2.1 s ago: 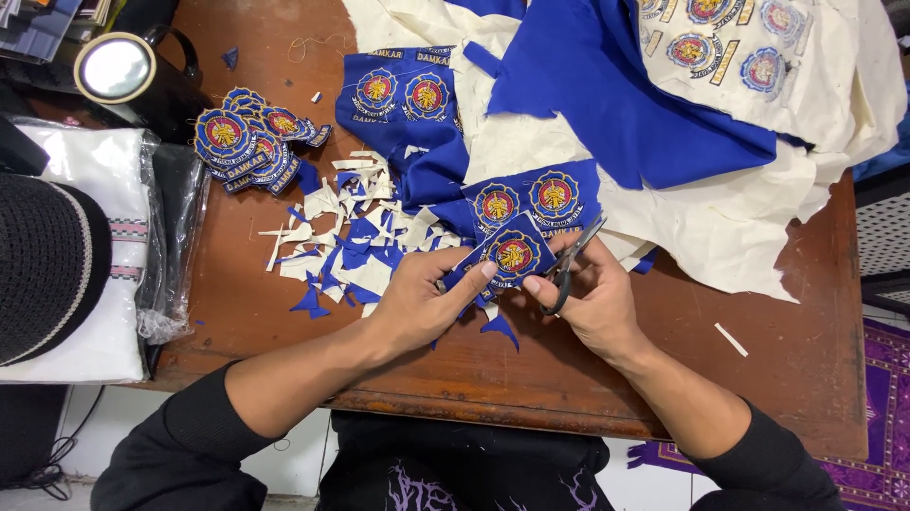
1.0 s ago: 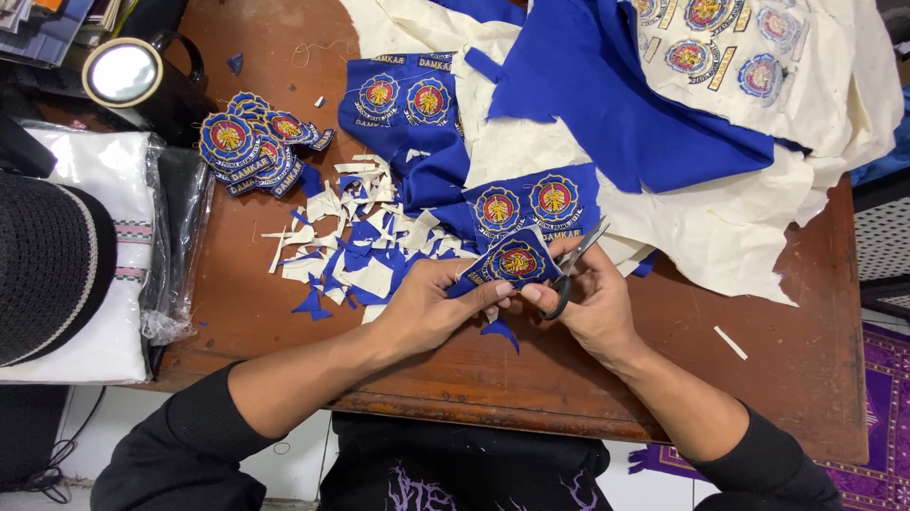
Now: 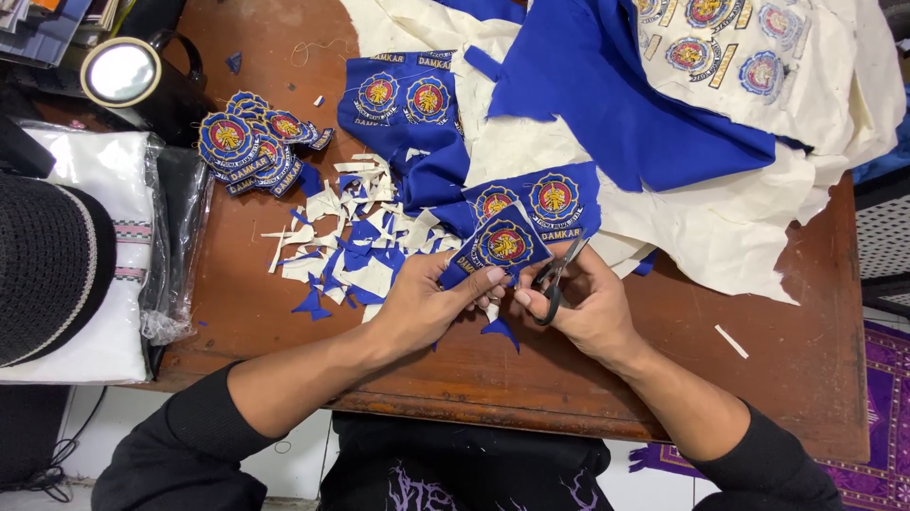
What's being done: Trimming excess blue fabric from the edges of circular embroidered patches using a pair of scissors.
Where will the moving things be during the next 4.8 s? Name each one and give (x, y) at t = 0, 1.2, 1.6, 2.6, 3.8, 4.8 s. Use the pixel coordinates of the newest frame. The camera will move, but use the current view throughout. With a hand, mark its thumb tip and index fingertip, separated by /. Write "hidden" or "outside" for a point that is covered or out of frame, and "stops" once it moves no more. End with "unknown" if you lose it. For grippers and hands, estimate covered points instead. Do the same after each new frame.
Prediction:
black-handled scissors: (557, 270) (560, 269) (560, 267) (516, 294) (534, 287) (517, 296)
blue fabric piece with one embroidered emblem: (500, 247) (516, 259) (496, 232) (473, 211) (487, 224) (472, 210)
left hand: (507, 272)/(499, 297) (509, 281)/(493, 303) (488, 253)/(487, 274) (470, 239)/(468, 255) (485, 252)/(482, 271) (471, 236)/(472, 258)
right hand: (512, 304)/(531, 263) (518, 296)/(537, 256) (511, 298)/(532, 262) (510, 323)/(512, 287) (519, 308)/(520, 272) (509, 325)/(508, 288)

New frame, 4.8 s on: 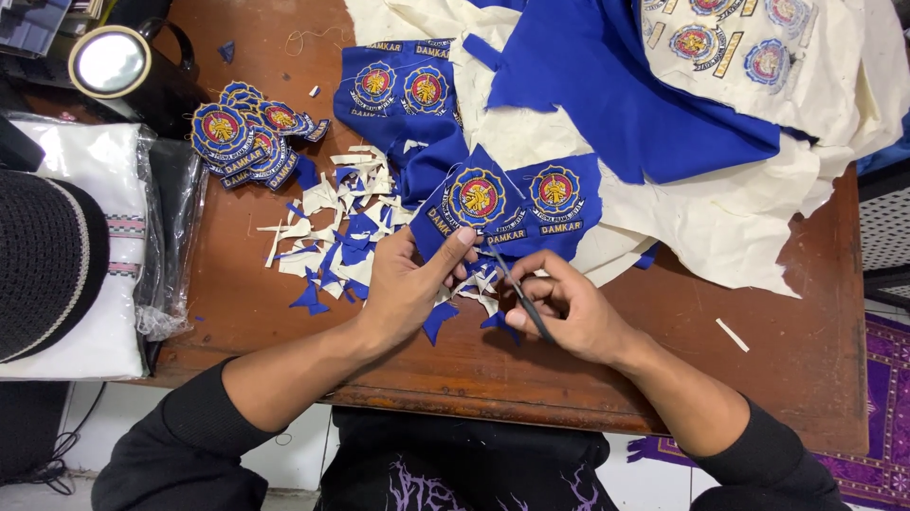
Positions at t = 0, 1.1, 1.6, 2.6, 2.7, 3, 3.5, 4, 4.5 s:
black-handled scissors: (518, 290) (533, 297) (533, 300) (534, 293) (533, 292) (548, 267) (565, 258) (561, 262) (566, 267)
blue fabric piece with one embroidered emblem: (472, 203) (502, 234) (504, 235) (496, 226) (490, 220) (467, 195) (508, 237) (490, 218) (474, 204)
left hand: (471, 229)/(472, 252) (486, 260)/(478, 277) (488, 259)/(480, 276) (487, 254)/(480, 274) (484, 248)/(477, 268) (472, 223)/(470, 248) (500, 264)/(492, 284) (482, 249)/(476, 267) (472, 230)/(474, 253)
right hand: (510, 319)/(508, 282) (539, 322)/(518, 304) (539, 324)/(522, 304) (540, 320)/(526, 298) (537, 317)/(525, 294) (535, 287)/(525, 263) (526, 280)/(552, 239) (509, 292)/(535, 247) (556, 275)/(573, 239)

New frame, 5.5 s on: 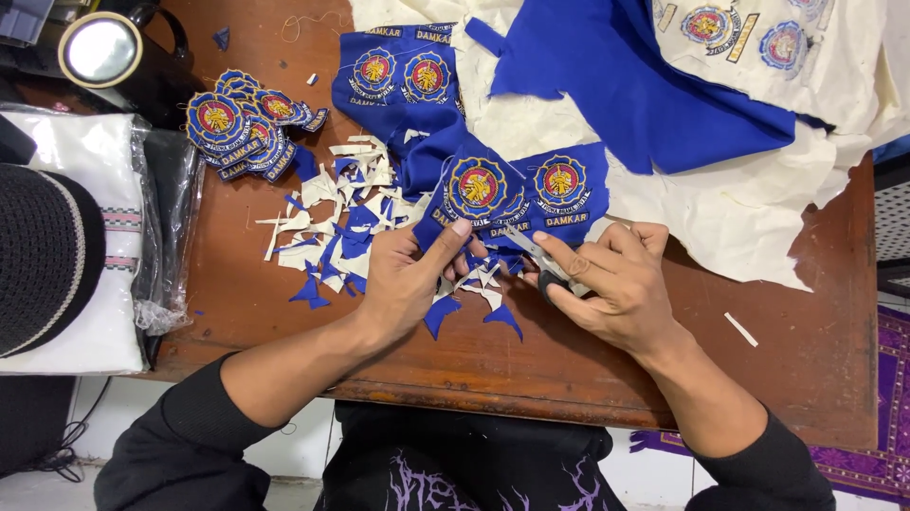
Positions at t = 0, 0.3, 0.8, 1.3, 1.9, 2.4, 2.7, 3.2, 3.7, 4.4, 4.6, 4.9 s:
left hand: (467, 225)/(478, 248) (468, 228)/(479, 250) (474, 230)/(485, 255) (468, 227)/(478, 252) (473, 229)/(483, 255) (470, 229)/(481, 255) (470, 233)/(483, 259) (475, 234)/(487, 263) (473, 232)/(487, 261) (474, 229)/(489, 257) (474, 233)/(489, 260) (478, 234)/(492, 264)
right hand: (544, 274)/(534, 234) (544, 274)/(535, 233) (543, 273)/(536, 234) (547, 270)/(539, 232) (546, 274)/(540, 232) (545, 282)/(540, 242) (543, 285)/(541, 243) (545, 284)/(544, 244) (549, 282)/(545, 242) (548, 283)/(546, 245) stops

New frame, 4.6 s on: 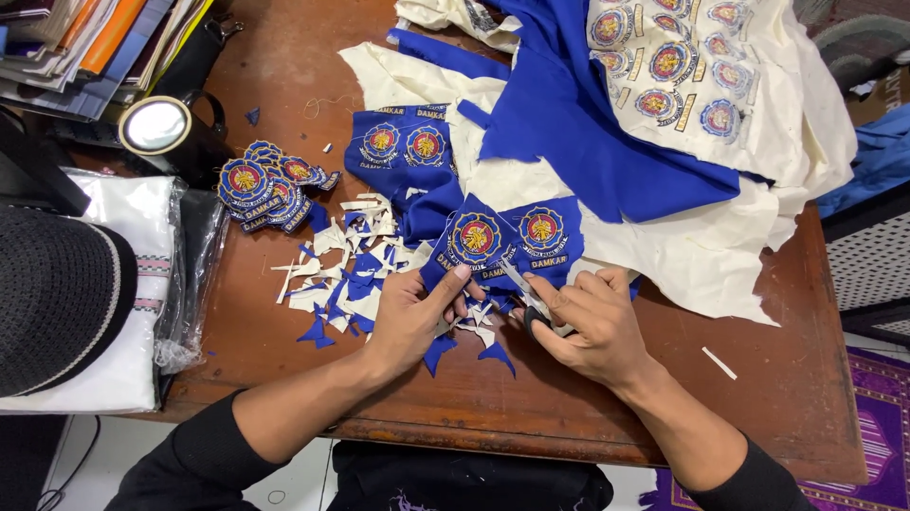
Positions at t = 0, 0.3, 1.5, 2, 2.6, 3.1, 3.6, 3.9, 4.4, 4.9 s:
black-handled scissors: (530, 297) (529, 297) (526, 297) (514, 322) (559, 294) (563, 291) (564, 291) (556, 298) (562, 285) (527, 290)
blue fabric piece with one embroidered emblem: (471, 241) (471, 240) (472, 243) (471, 239) (508, 286) (509, 286) (505, 276) (507, 278) (486, 255) (483, 248)
left hand: (464, 268)/(478, 292) (467, 269)/(481, 295) (468, 270)/(481, 297) (463, 264)/(474, 290) (489, 300)/(484, 324) (498, 307)/(489, 321) (487, 287)/(483, 295) (480, 283)/(481, 281) (462, 259)/(464, 266) (459, 255)/(459, 263)
right hand: (532, 314)/(527, 278) (531, 313)/(528, 284) (533, 303)/(520, 272) (521, 326)/(506, 297) (525, 303)/(539, 270) (529, 295)/(542, 270) (530, 298)/(546, 272) (529, 305)/(541, 285) (536, 297)/(543, 261) (525, 308)/(528, 264)

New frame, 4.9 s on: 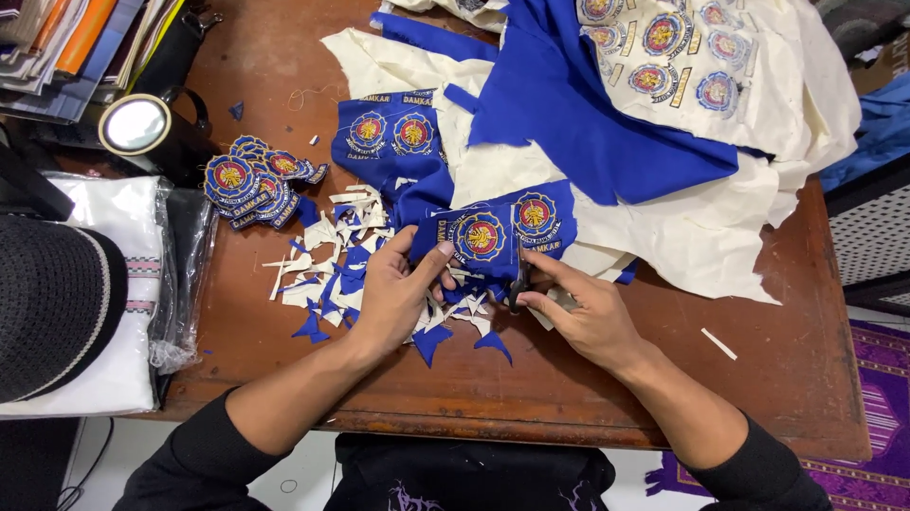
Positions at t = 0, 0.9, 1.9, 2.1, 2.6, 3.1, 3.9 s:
black-handled scissors: (520, 278) (506, 313) (502, 309) (503, 306) (508, 305) (510, 301) (515, 299)
blue fabric piece with one embroidered emblem: (473, 237) (457, 222) (469, 234) (472, 236) stops
left hand: (450, 245)/(450, 253) (436, 235)/(437, 237) (451, 256)/(444, 247) (456, 257)/(447, 253) (464, 262)/(452, 261) stops
right hand: (519, 297)/(521, 251) (507, 348)/(489, 294) (508, 347)/(489, 304) (512, 337)/(492, 298) (520, 328)/(499, 311) (518, 322)/(500, 304) (526, 318)/(504, 307)

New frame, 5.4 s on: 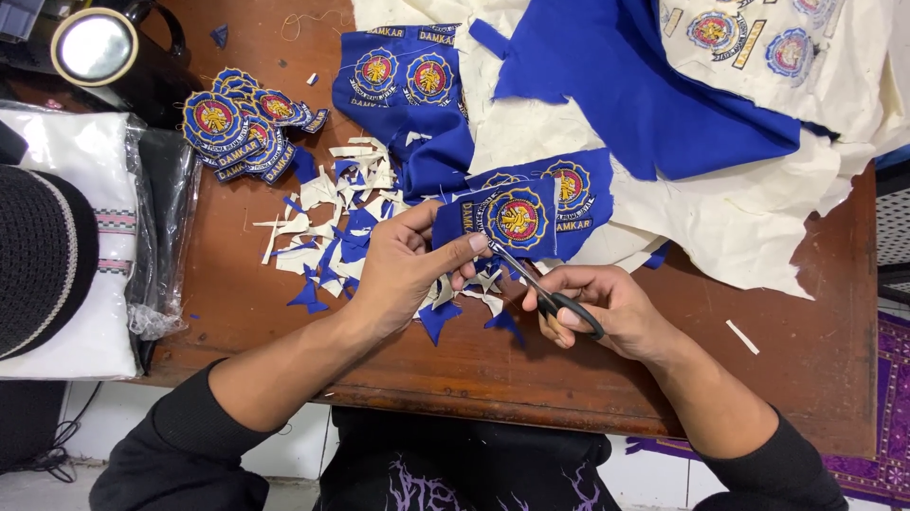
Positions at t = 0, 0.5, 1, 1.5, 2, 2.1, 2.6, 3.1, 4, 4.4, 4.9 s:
blue fabric piece with one embroidered emblem: (506, 220) (507, 220) (508, 223) (511, 227) (515, 233) (516, 234) (519, 237) (520, 239) (519, 237) (516, 231) (521, 242)
left hand: (485, 243)/(473, 237) (486, 239)/(474, 237) (484, 242)/(474, 239) (485, 248)/(474, 241) (490, 256)/(482, 239) (491, 258)/(483, 238) (492, 260)/(483, 227) (493, 260)/(477, 226) (491, 259)/(471, 226) (491, 257)/(469, 227) (505, 272)/(487, 239)
right hand: (558, 317)/(529, 307) (554, 317)/(526, 303) (555, 320)/(527, 308) (551, 322)/(524, 308) (554, 324)/(522, 307) (556, 322)/(520, 307) (553, 328)/(523, 298) (548, 332)/(522, 303) (544, 330)/(519, 296) (534, 328)/(515, 291) (543, 335)/(515, 300)

